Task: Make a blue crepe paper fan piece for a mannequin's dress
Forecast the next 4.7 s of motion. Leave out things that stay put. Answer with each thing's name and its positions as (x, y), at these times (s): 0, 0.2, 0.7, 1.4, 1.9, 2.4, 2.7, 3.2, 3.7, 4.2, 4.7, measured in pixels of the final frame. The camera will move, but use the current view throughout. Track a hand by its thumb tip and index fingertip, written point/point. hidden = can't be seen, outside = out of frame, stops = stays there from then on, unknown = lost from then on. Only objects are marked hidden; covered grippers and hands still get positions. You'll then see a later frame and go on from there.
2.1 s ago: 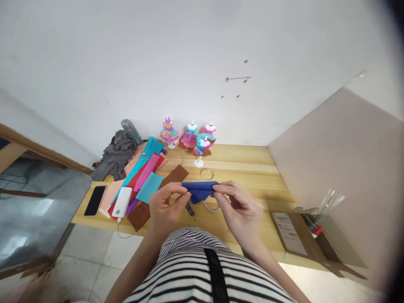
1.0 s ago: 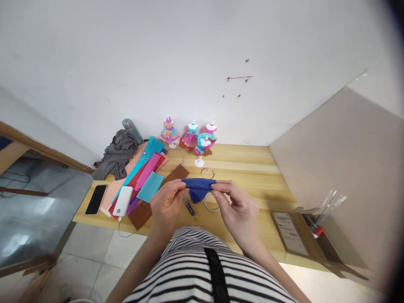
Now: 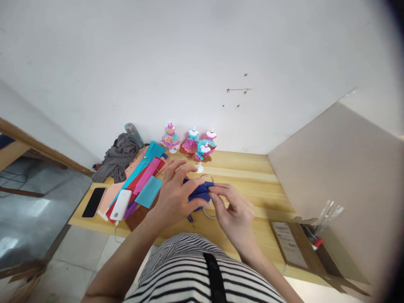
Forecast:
blue crepe paper strip: (199, 192) (202, 194) (206, 192) (207, 198) (200, 196) (199, 193) (199, 193) (199, 193) (200, 193) (202, 193) (197, 194)
left hand: (209, 200)/(203, 184) (205, 191)/(202, 189) (204, 189)/(203, 192) (209, 194)/(207, 198) (196, 192)/(199, 188) (200, 195)/(196, 180) (200, 197)/(193, 180) (201, 200)/(192, 180) (202, 199)/(192, 189) (204, 201)/(195, 191) (198, 198)/(192, 194)
right hand: (214, 191)/(209, 192) (215, 193)/(209, 193) (215, 198)/(213, 183) (209, 199)/(207, 195) (207, 194)/(204, 195) (210, 192)/(207, 193) (210, 192)/(207, 193) (209, 194)/(207, 195) (210, 195)/(207, 195) (212, 194)/(208, 194) (207, 194)/(203, 193)

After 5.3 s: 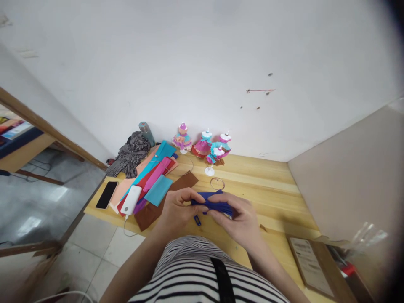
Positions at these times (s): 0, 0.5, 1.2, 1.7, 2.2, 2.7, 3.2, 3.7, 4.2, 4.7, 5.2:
blue crepe paper strip: (210, 202) (208, 201) (217, 198) (218, 198) (217, 197) (218, 197) (219, 197) (220, 196) (220, 196) (216, 196) (216, 197)
left hand: (209, 208)/(204, 204) (207, 211)/(201, 206) (214, 204)/(208, 198) (211, 201)/(208, 194) (207, 200)/(202, 194) (208, 200)/(201, 195) (209, 200)/(202, 196) (205, 196)/(203, 192) (204, 196)/(202, 191) (217, 209)/(206, 181) (213, 204)/(205, 196)
right hand: (208, 208)/(207, 201) (211, 207)/(211, 207) (222, 202)/(224, 199) (227, 201)/(230, 197) (230, 200)/(232, 198) (230, 202)/(235, 200) (233, 203)/(241, 204) (233, 201)/(239, 205) (234, 199)/(241, 201) (231, 201)/(237, 204) (230, 201)/(236, 203)

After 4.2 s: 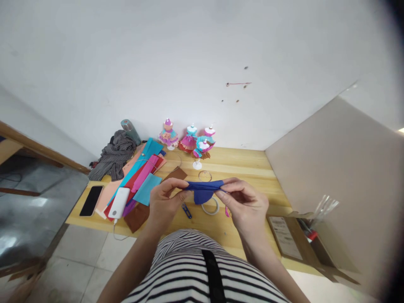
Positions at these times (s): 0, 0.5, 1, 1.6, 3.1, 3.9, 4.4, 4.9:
left hand: (190, 192)/(187, 186) (201, 203)/(190, 176) (197, 198)/(190, 192) (192, 193)/(188, 188) (187, 189)/(186, 182) (189, 188)/(184, 186) stops
right hand: (217, 191)/(223, 192) (214, 193)/(219, 195) (214, 194)/(219, 194) (211, 191)/(215, 192) (211, 189)/(209, 187) (211, 189)/(209, 188) (211, 192)/(211, 193) (212, 191)/(210, 186)

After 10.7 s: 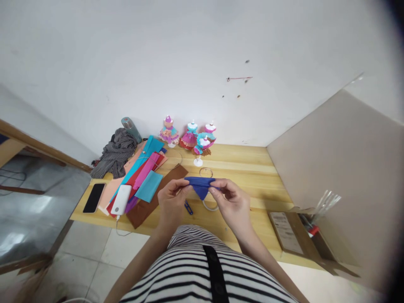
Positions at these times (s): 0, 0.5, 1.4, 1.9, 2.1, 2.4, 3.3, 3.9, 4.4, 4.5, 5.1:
blue crepe paper strip: (200, 185) (202, 188) (198, 180) (199, 181) (200, 183) (200, 182) (198, 176) (206, 183) (208, 183) (207, 182) (203, 179)
right hand: (211, 187)/(210, 187) (214, 192)/(215, 196) (214, 188)/(208, 185) (213, 186)/(208, 186) (212, 186)/(208, 186) (211, 187)/(209, 186) (213, 190)/(213, 190) (219, 192)/(218, 194) (218, 191)/(216, 189) (218, 191)/(214, 187) (216, 187)/(211, 187)

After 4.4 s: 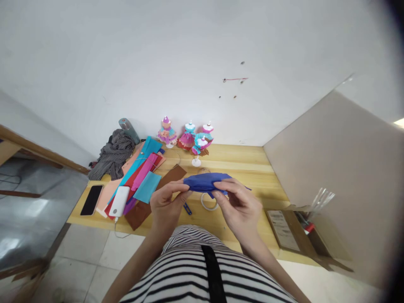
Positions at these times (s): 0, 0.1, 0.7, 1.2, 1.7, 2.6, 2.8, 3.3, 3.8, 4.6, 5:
blue crepe paper strip: (205, 183) (204, 182) (200, 180) (196, 178) (190, 184) (192, 180) (187, 175) (190, 180) (191, 178) (194, 176) (194, 175)
left hand: (189, 191)/(188, 188) (188, 190)/(189, 185) (188, 186)/(192, 186) (185, 186)/(186, 184) (195, 195)/(190, 176) (189, 188)/(188, 186) (186, 185)/(186, 184) (194, 186)/(189, 183) (197, 186)/(191, 182) (195, 183)/(188, 178) (192, 182)/(186, 179)
right hand: (215, 191)/(213, 189) (215, 191)/(211, 187) (214, 186)/(209, 187) (209, 184)/(205, 187) (204, 184)/(200, 186) (205, 186)/(203, 179) (216, 182)/(214, 174) (195, 186)/(190, 178) (198, 184)/(195, 183) (200, 178)/(198, 181) (191, 189)/(188, 165)

